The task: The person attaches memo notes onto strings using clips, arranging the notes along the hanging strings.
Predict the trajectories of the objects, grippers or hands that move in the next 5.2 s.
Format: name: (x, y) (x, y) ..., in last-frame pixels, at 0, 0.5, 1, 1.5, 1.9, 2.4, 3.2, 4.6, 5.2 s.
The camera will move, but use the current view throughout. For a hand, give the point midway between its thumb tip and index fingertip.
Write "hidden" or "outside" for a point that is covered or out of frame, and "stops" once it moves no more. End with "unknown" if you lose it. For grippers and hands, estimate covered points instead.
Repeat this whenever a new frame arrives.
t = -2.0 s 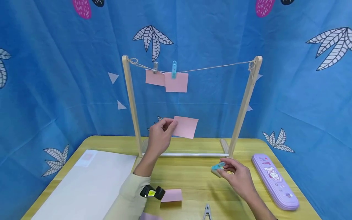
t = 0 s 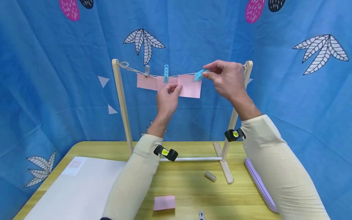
blue plastic clip: (200, 75) (190, 72) (189, 74) stops
left hand: (181, 85) (181, 85) (182, 86) (181, 86) (182, 88) (179, 101) (172, 124) (165, 154) (170, 189)
right hand: (204, 71) (193, 67) (191, 66) (187, 68) (185, 69) (191, 69) (193, 107) (203, 153) (197, 189)

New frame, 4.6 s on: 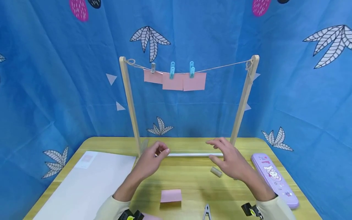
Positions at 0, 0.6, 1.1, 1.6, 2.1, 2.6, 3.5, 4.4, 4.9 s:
pink memo note: (171, 196) (171, 196) (171, 195) (172, 197) (172, 198) (173, 199) (172, 199) (172, 198) (172, 188)
gray plastic clip: (207, 212) (207, 212) (207, 212) (207, 212) (207, 203) (207, 194) (207, 199) (207, 200) (210, 183)
left hand: (171, 149) (176, 184) (168, 192) (166, 195) (167, 196) (168, 196) (168, 197) (168, 194) (169, 179)
right hand: (208, 149) (203, 184) (201, 212) (203, 217) (202, 206) (205, 198) (206, 200) (213, 201) (213, 180)

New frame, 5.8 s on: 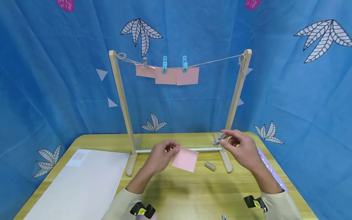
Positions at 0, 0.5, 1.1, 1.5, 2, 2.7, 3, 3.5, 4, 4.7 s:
pink memo note: (185, 159) (194, 134) (199, 115) (208, 100) (213, 87) (213, 79) (212, 78) (210, 76) (210, 74) (208, 74)
gray plastic clip: (219, 139) (220, 110) (222, 84) (221, 67) (215, 56) (208, 57) (208, 58) (207, 57) (206, 60) (205, 59)
left hand: (180, 147) (187, 125) (191, 106) (198, 93) (203, 82) (202, 71) (200, 73) (196, 75) stops
right hand: (221, 136) (222, 107) (224, 81) (222, 64) (218, 52) (211, 51) (211, 52) (209, 49) (207, 53) (205, 53)

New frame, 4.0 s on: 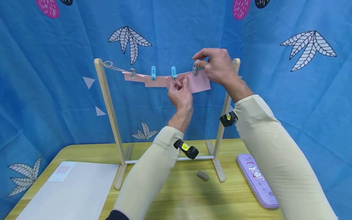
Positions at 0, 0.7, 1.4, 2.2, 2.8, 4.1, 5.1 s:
left hand: (185, 82) (183, 81) (182, 97) (169, 127) (161, 146) (143, 189) outside
right hand: (196, 61) (194, 60) (200, 67) (203, 101) (204, 131) (201, 188) outside

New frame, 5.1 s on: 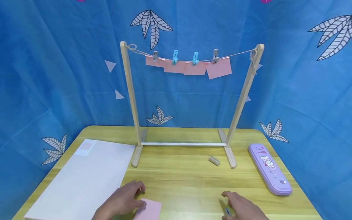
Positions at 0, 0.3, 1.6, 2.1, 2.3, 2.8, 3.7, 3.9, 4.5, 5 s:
pink memo note: (149, 210) (149, 210) (150, 211) (150, 211) (150, 211) (150, 211) (160, 183) (167, 170) (191, 146) (204, 126)
gray plastic clip: (228, 213) (229, 214) (232, 214) (232, 214) (232, 212) (231, 198) (229, 184) (231, 177) (234, 157) (240, 137)
left hand: (148, 197) (148, 200) (146, 203) (141, 211) (141, 212) (143, 207) (153, 179) (160, 167) (183, 143) (195, 123)
right hand: (221, 205) (224, 210) (234, 219) outside (236, 218) (236, 202) (233, 182) (234, 173) (235, 154) (240, 134)

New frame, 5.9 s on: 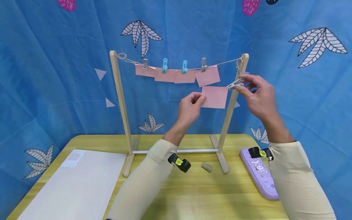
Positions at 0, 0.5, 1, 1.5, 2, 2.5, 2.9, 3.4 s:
pink memo note: (214, 97) (220, 88) (222, 80) stops
gray plastic clip: (235, 84) (237, 63) (231, 59) (225, 59) (225, 62) stops
left hand: (205, 97) (211, 88) (213, 80) (214, 76) (214, 75) (214, 76) (213, 81) (211, 83)
right hand: (237, 82) (241, 58) (235, 54) (227, 54) (226, 57) stops

